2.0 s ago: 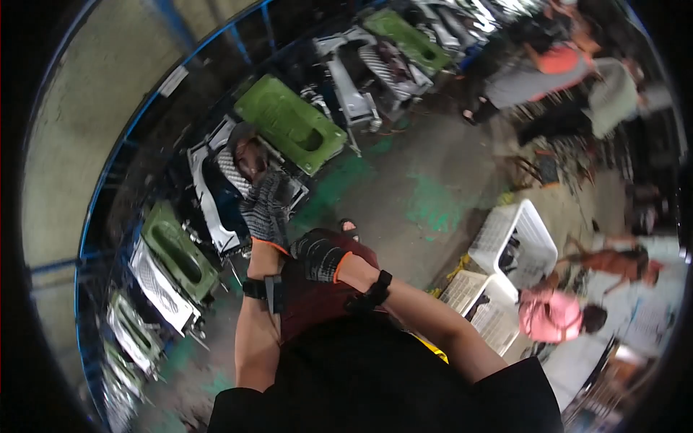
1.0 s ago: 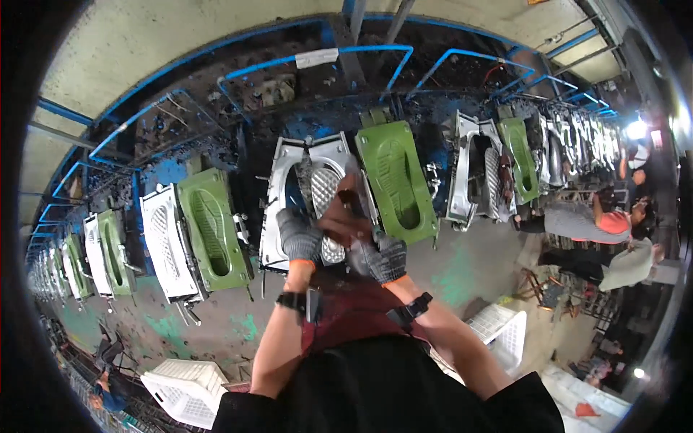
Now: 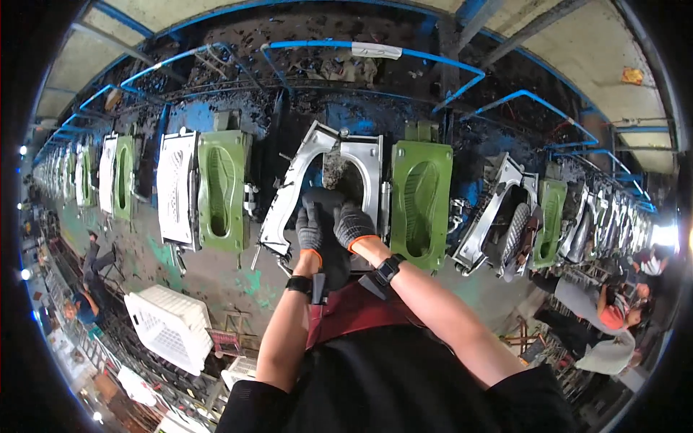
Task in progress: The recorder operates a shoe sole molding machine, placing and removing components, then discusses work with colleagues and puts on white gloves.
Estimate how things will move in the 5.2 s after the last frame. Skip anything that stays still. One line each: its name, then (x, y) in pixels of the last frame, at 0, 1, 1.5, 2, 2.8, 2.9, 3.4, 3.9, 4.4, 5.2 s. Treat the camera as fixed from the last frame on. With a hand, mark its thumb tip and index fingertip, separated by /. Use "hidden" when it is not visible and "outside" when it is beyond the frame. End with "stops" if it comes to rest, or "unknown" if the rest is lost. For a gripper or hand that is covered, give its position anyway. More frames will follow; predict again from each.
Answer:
brown shoe upper with dark insole: (326, 233) (351, 201) (346, 209) (345, 205) (347, 201) (348, 201) (353, 197) (353, 205) (364, 204) (364, 204)
hinged silver mold frame: (322, 200) (322, 200) (334, 202) (353, 199) stops
left hand: (312, 204)/(311, 202) (340, 231)/(334, 221) (311, 283)/(284, 237) (364, 208)/(355, 177) (375, 208)/(360, 166) (374, 210)/(360, 167) (384, 204)/(371, 166) (352, 157)/(344, 146) (309, 211)/(306, 210) (473, 246)/(470, 241)
right hand: (330, 208)/(340, 212) (332, 216)/(332, 212) (342, 216)/(331, 195) (324, 275)/(347, 239) (335, 289)/(350, 245) (335, 291)/(349, 245) (338, 292)/(353, 247) (367, 287)/(359, 271) (365, 284)/(349, 269) (501, 280)/(505, 274)

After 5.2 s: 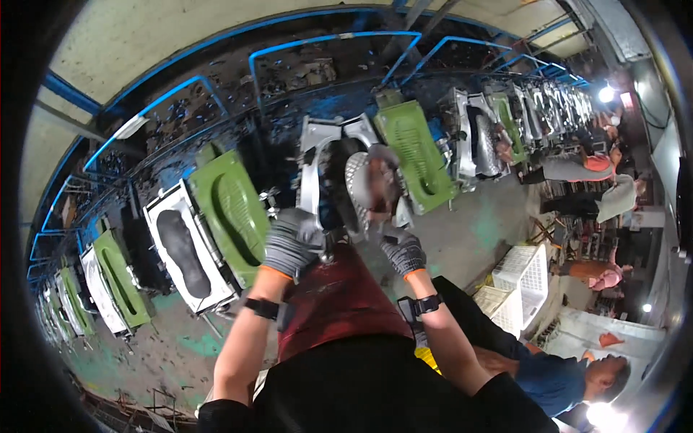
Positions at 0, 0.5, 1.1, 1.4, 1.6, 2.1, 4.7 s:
brown shoe upper with dark insole: (381, 186) (399, 162) (349, 188) (355, 195) (366, 188) (354, 176) (380, 176)
textured metal shoe last: (357, 189) (375, 179) hidden hidden hidden hidden hidden
left hand: (311, 231)/(307, 227) (393, 175)/(351, 145) (357, 229)/(348, 218) (342, 177)/(339, 182) (348, 177)/(346, 173) (348, 197)/(335, 192) (317, 198)/(309, 202)
right hand: (375, 246)/(382, 237) (416, 177)/(420, 173) (357, 237)/(342, 231) (362, 191)/(374, 189) (373, 189)/(379, 187) (372, 195)/(376, 188) (411, 256)/(389, 247)

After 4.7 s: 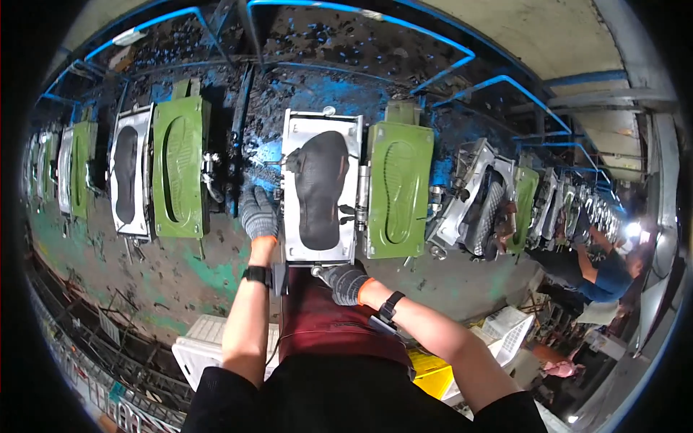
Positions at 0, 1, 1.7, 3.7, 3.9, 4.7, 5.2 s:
brown shoe upper with dark insole: (506, 222) (512, 200) (534, 186) (494, 209) stops
textured metal shoe last: (488, 215) (488, 215) (463, 216) hidden hidden hidden hidden
hinged silver mold frame: (471, 200) (471, 200) (471, 200) (462, 202) (482, 204) (494, 210) (494, 210)
left hand: (261, 187)/(256, 186) (504, 236)/(503, 224) (473, 202)/(465, 182) (441, 267)/(429, 236) (467, 250)/(456, 237) (501, 211)/(498, 184) (419, 174)/(423, 173)
right hand: (333, 288)/(315, 268) (482, 235)/(484, 230) (509, 200)/(504, 212) (480, 210)/(473, 202) (479, 222)/(487, 201) (466, 291)/(462, 270) (466, 277)/(464, 261)

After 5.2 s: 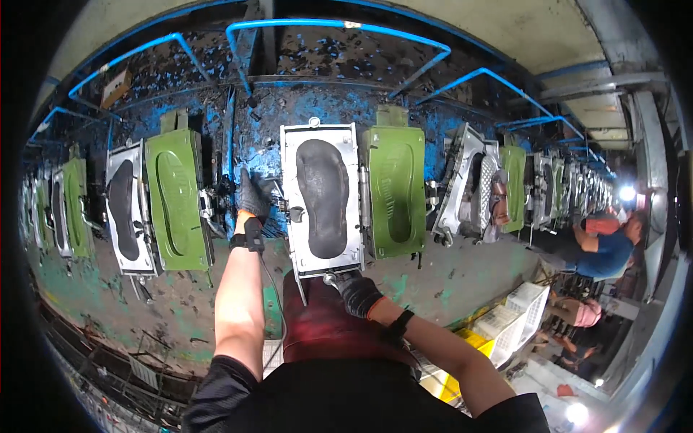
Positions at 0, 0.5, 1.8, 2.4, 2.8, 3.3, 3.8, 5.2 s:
brown shoe upper with dark insole: (499, 199) (499, 199) (510, 159) (488, 215) (495, 191) (490, 193) (499, 197) (501, 197)
textured metal shoe last: (486, 191) (486, 191) (483, 212) hidden hidden hidden hidden hidden
hinged silver mold frame: (465, 184) (465, 184) (465, 184) (465, 184) (465, 184) (465, 184) (475, 196) (492, 198)
left hand: (245, 169)/(265, 167) (281, 212)/(273, 206) (489, 210)/(474, 191) (468, 196)/(460, 195) (477, 170)/(469, 173) (474, 231)/(472, 215) (475, 260)/(461, 239) (499, 203)/(497, 173)
right hand: (328, 289)/(328, 269) (348, 293)/(334, 278) (496, 174)/(495, 174) (474, 209)/(476, 209) (484, 195)/(485, 198) (474, 192)/(468, 188) (483, 199)/(477, 187) (469, 275)/(463, 265)

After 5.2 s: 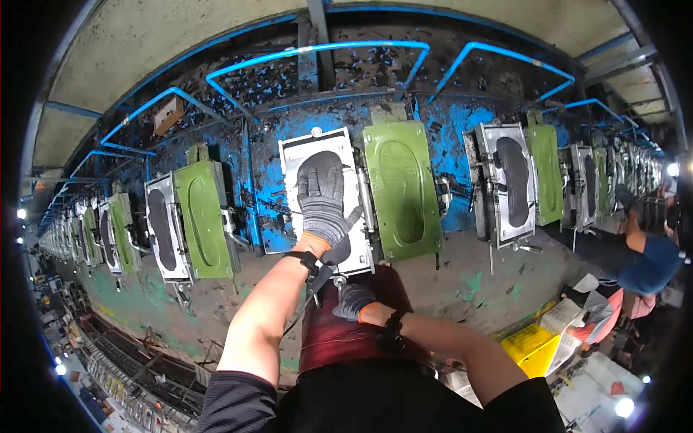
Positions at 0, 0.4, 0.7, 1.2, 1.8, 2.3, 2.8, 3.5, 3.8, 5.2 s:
textured metal shoe last: hidden hidden hidden hidden hidden hidden hidden (651, 188) (651, 188) (640, 204)
left hand: (359, 210)/(337, 168) (279, 180)/(297, 179) (281, 217)/(286, 216) (340, 244)/(327, 233) (532, 316)/(529, 316) (577, 315)/(578, 313) (604, 294)/(601, 295) (635, 235)/(634, 236) (644, 226)/(642, 225) (642, 207)/(639, 207)
right hand: (338, 306)/(343, 291) (364, 293)/(357, 280) (362, 293)/(348, 282) (448, 314)/(447, 311) (502, 353)/(499, 350) (554, 365)/(552, 361) (582, 333)/(581, 330) (615, 292)/(614, 290) (629, 255)/(628, 257) (646, 206)/(643, 203)

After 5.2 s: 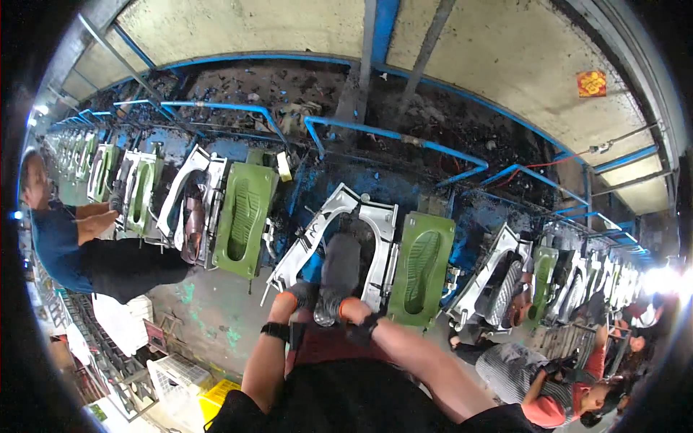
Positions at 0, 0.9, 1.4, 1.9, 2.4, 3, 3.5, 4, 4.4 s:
brown shoe upper with dark insole: (341, 265) (356, 256) (352, 255) (357, 260) (351, 259) (370, 260) (353, 259) stops
brown shoe upper with dark insole: (521, 300) (521, 300) (521, 300) (521, 300) (521, 300) (521, 300) (521, 300) (520, 292) (497, 287)
hinged silver mold frame: (331, 249) (331, 249) (333, 251) (356, 259) stops
left hand: (315, 297)/(317, 294) (347, 248)/(340, 237) (308, 285)/(293, 256) (334, 320)/(318, 288) (377, 263)/(370, 230) (386, 241)/(378, 226) (312, 273)/(311, 270) (498, 327)/(508, 320) (503, 329)/(504, 322)
right hand: (328, 299)/(329, 290) (370, 267)/(375, 268) (334, 252)/(333, 243) (347, 275)/(346, 251) (326, 335)/(344, 310) (345, 334)/(345, 324) (363, 339)/(347, 324) (490, 333)/(495, 331) (510, 320)/(512, 307)

